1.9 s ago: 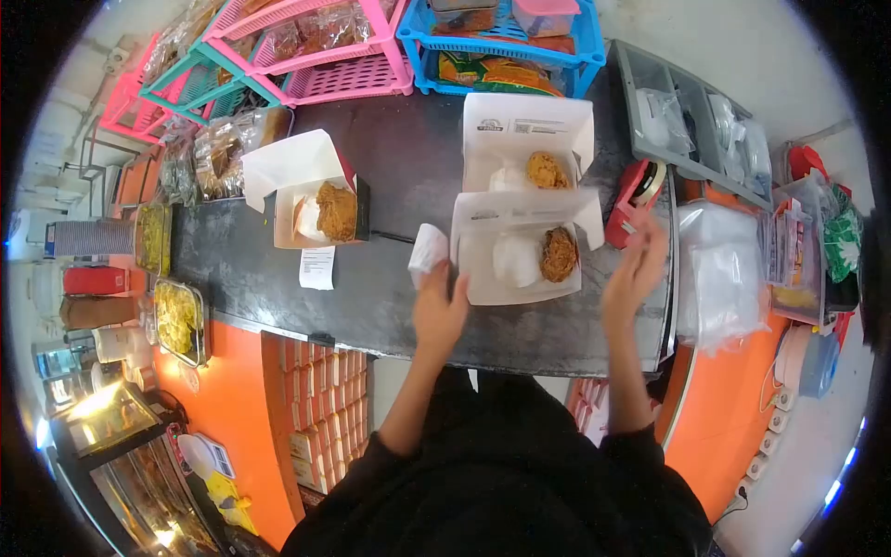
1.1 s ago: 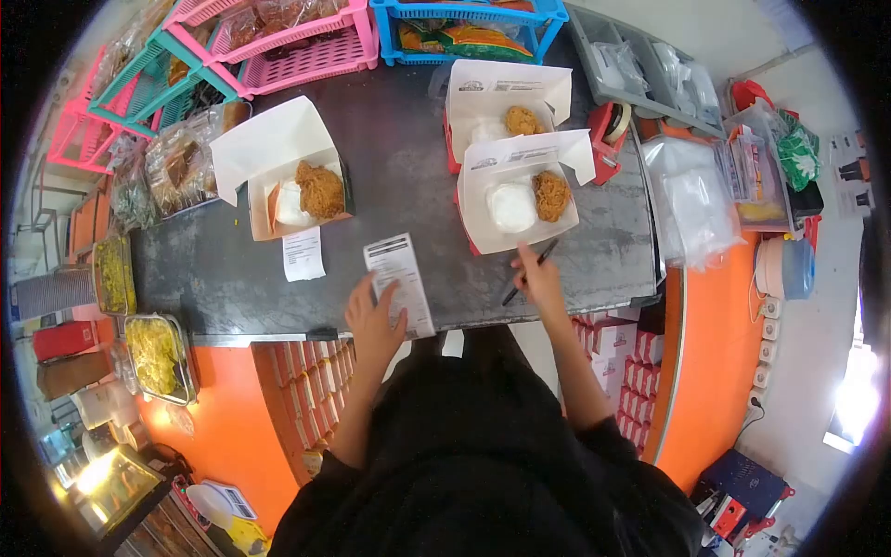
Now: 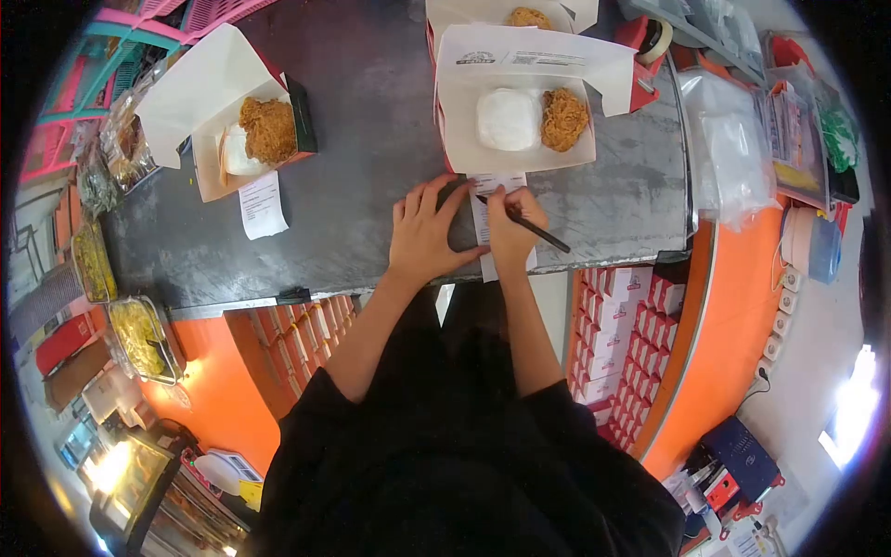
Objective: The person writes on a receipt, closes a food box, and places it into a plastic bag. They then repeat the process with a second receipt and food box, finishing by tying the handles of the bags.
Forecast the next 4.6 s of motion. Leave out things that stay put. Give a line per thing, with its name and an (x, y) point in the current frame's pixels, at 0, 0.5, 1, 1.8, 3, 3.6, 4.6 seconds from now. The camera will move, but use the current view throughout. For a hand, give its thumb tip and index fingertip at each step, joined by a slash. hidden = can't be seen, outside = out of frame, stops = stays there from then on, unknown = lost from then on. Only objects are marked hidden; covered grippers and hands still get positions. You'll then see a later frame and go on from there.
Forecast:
long white receipt with QR code: (491, 220) (493, 222) (495, 224) (500, 223) (515, 223) stops
black pen: (523, 223) (535, 234) (533, 237) (534, 248) (600, 214) stops
pink and red chicken box: (517, 111) (517, 111) (517, 111) (517, 111) (530, 122) (537, 132) (526, 129)
left hand: (481, 248)/(469, 185) (481, 248)/(469, 184) (484, 249)/(469, 183) (486, 249)/(471, 185) (462, 131)/(462, 97) (487, 187)/(464, 123) (522, 190)/(533, 127)
right hand: (497, 187)/(502, 209) (511, 197)/(512, 216) (505, 204)/(511, 222) (512, 213)/(516, 229) (605, 131)/(601, 106) (600, 166)/(600, 115) (584, 172)/(568, 143)

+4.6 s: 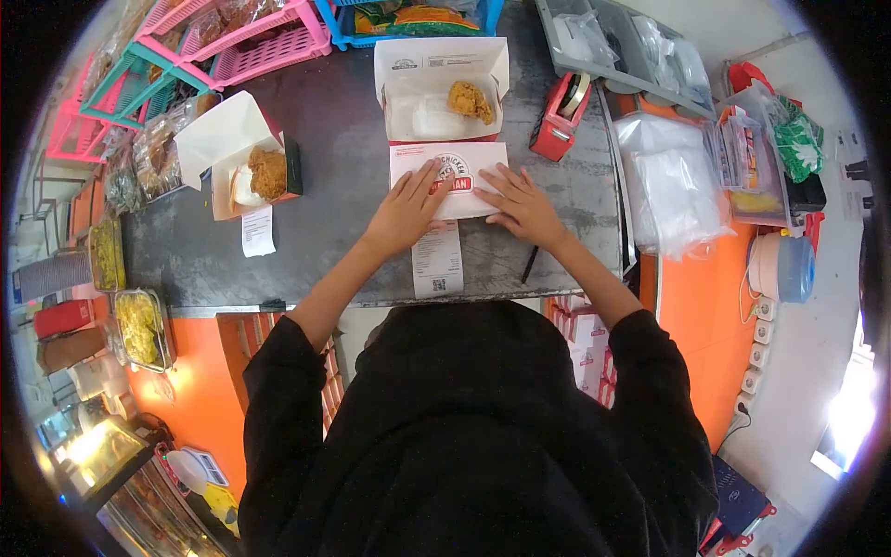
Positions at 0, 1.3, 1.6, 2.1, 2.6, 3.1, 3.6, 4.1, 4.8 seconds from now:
pink and red chicken box: (443, 102) (443, 102) (443, 102) (443, 102) (443, 102) (443, 102) (442, 102) (459, 148) (461, 171)
left hand: (445, 227)/(450, 177) (432, 219)/(433, 168) (415, 213)/(433, 175) (446, 212)/(456, 197) (454, 211)/(455, 201) (452, 216)/(461, 202) (395, 120)/(380, 111) (397, 172)/(388, 177) (385, 157)/(376, 125)
right hand: (495, 211)/(477, 188) (488, 213)/(476, 190) (488, 209)/(476, 188) (531, 166)/(532, 149) (558, 152)/(556, 154) (467, 207)/(501, 194) (504, 115)/(511, 119) (532, 164)/(539, 178) (546, 117)/(538, 107)

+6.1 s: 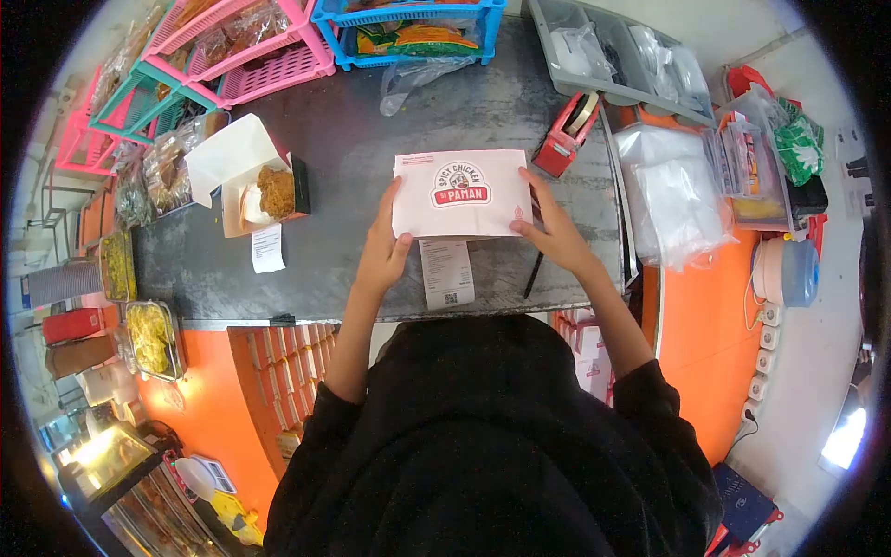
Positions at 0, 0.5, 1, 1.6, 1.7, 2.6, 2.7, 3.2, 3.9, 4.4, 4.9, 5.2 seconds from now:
long white receipt with QR code: (447, 272) (447, 272) (447, 272) (447, 272) (447, 272) (447, 272) (447, 272) (447, 272) (455, 263) (456, 188) (451, 206) (429, 198)
left hand: (414, 231)/(395, 181) (415, 216)/(404, 178) (410, 224)/(401, 187) (422, 255)/(416, 200) (438, 250)/(447, 202) (468, 221)/(467, 216) (469, 223)/(467, 221) (465, 226)/(464, 219) (417, 276)/(398, 262) (446, 212)/(403, 161) (449, 216)/(437, 173) (436, 189)/(421, 140)
right hand: (511, 236)/(525, 171) (539, 175)/(529, 150) (519, 224)/(512, 176) (506, 230)/(492, 207) (504, 228)/(490, 206) (560, 166)/(558, 166) (558, 161)/(556, 163) (485, 226)/(525, 194) (460, 257)/(457, 263) (575, 149)/(582, 145) (557, 172)/(554, 165) (543, 153)/(558, 137)

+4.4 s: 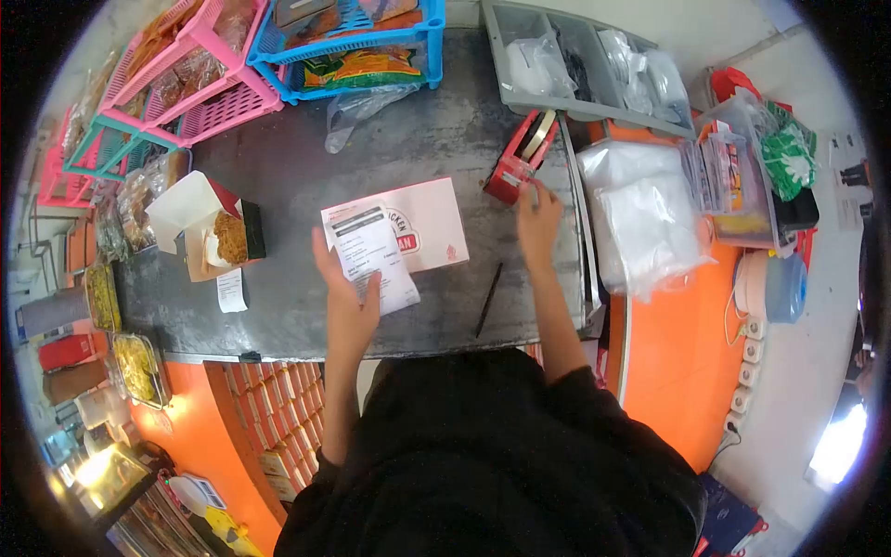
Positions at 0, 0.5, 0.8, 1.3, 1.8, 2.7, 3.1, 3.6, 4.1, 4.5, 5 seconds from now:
long white receipt with QR code: (373, 256) (382, 267) (362, 262) (358, 219) (362, 217) (339, 240) (331, 198) (315, 118) stops
pink and red chicken box: (401, 230) (401, 230) (401, 230) (401, 230) (401, 230) (401, 230) (383, 173) (356, 116) stops
clear plastic bag: (650, 231) (650, 231) (650, 231) (650, 231) (650, 231) (650, 231) (651, 232) (679, 242) (728, 284) (518, 360) (397, 315)
left hand: (373, 274)/(322, 229) (382, 271)/(366, 230) (367, 245)/(348, 197) (353, 234)/(344, 207) (348, 231)/(339, 205) (356, 271)/(335, 251) (351, 241)/(373, 224) (659, 237)/(666, 204) (706, 293)/(722, 232) (479, 446)/(537, 384) (343, 394)/(348, 360)
right hand: (523, 184)/(534, 176) (507, 206)/(506, 198) (477, 200)/(497, 179) (363, 181)/(369, 138) (347, 189)/(368, 178) (560, 214)/(553, 205) (672, 248)/(670, 243) (718, 225)/(715, 217) (722, 275)/(717, 267) (566, 260)/(540, 257) (465, 237)/(453, 230)

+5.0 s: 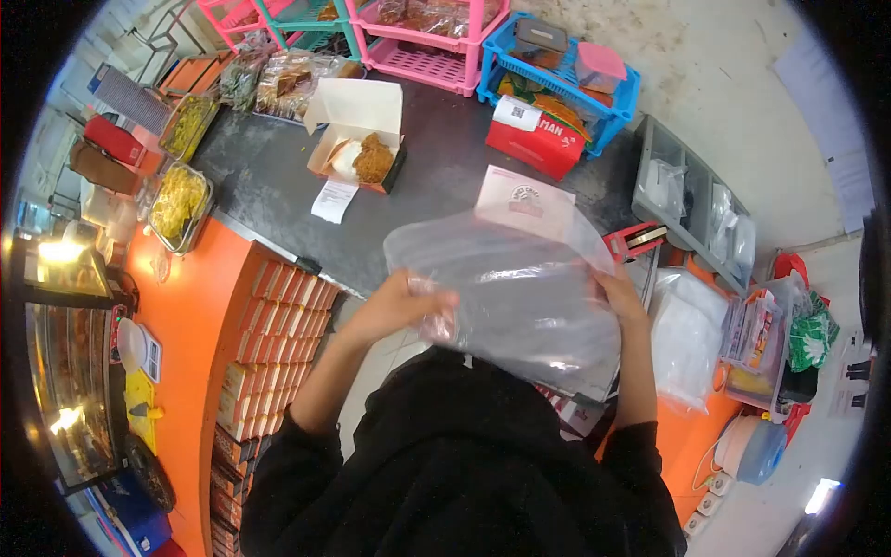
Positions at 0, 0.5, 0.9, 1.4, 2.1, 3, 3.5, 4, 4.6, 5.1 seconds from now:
pink and red chicken box: (525, 206) (525, 206) (525, 206) (525, 206) (525, 206) (525, 206) (521, 208) (496, 307) (497, 326) (498, 317)
clear plastic bag: (508, 295) (357, 267) (486, 340) (481, 316) (497, 324) (494, 306) (504, 294) (494, 296) (500, 294) (505, 282)
left hand: (454, 321)/(466, 300) (370, 260)/(367, 253) (511, 377)/(501, 322) (369, 295)/(368, 286) (456, 326)/(449, 293) (463, 328)/(472, 272) (458, 324)/(460, 299) (444, 306)/(430, 273) (440, 319)/(433, 282) (457, 232)/(450, 211)
right hand: (593, 265)/(578, 259) (632, 295)/(630, 290) (578, 289)/(566, 319) (573, 365)/(578, 330) (536, 287)/(549, 272) (531, 305)/(532, 281) (522, 232)/(513, 170) (521, 333)/(480, 273) (509, 327)/(483, 279) (540, 248)/(532, 219)

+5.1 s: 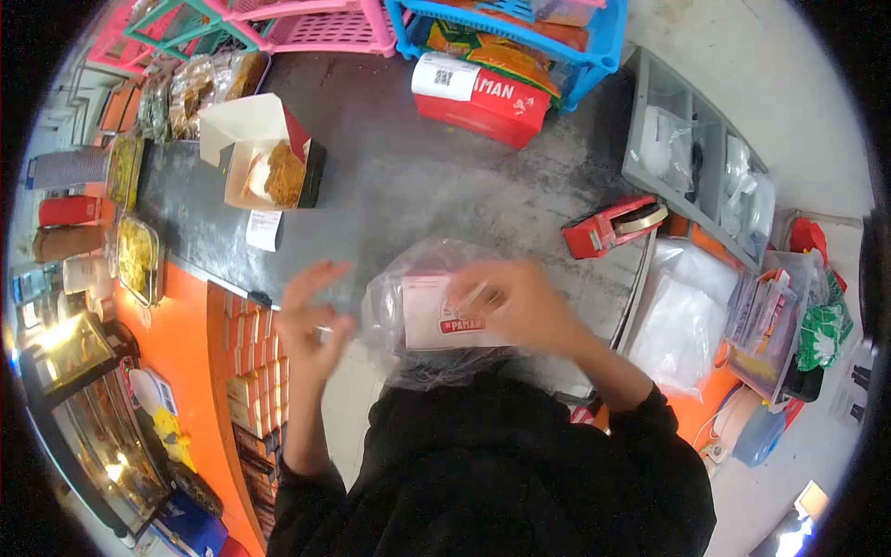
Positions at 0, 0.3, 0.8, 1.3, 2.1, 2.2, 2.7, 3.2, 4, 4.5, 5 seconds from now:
long white receipt with QR code: (444, 77) (450, 79) (444, 161) (425, 330) (422, 311) (420, 311) (466, 314) (455, 301) (427, 314) stops
pink and red chicken box: (482, 102) (481, 101) (485, 166) (460, 317) (461, 307) stops
clear plastic bag: (448, 309) (448, 309) (448, 309) (448, 309) (504, 349) (524, 355) (535, 334) (527, 320) (486, 322) (491, 333) (475, 376)
plastic-wrapped black cutlery bundle: hidden hidden hidden hidden hidden hidden (699, 168) (699, 168) (726, 161) (724, 187) (608, 419)
left hand: (357, 309)/(347, 277) (431, 52)/(414, 55) (411, 207)/(394, 155) (419, 375)/(390, 332) (387, 427)/(388, 389) (387, 407)/(388, 376) (492, 347)/(467, 292) (485, 325)/(466, 304) (421, 351)/(406, 333) (430, 369)/(407, 338) (400, 380)/(407, 343)
right hand: (471, 302)/(463, 255) (544, 93)/(546, 103) (560, 201)/(558, 184) (517, 349)/(529, 318) (446, 359)/(437, 350) (447, 357)/(438, 345) (738, 228)/(746, 222) (723, 191)/(728, 189) (725, 161)/(730, 172) (736, 164)/(736, 166) (607, 396)/(589, 379)

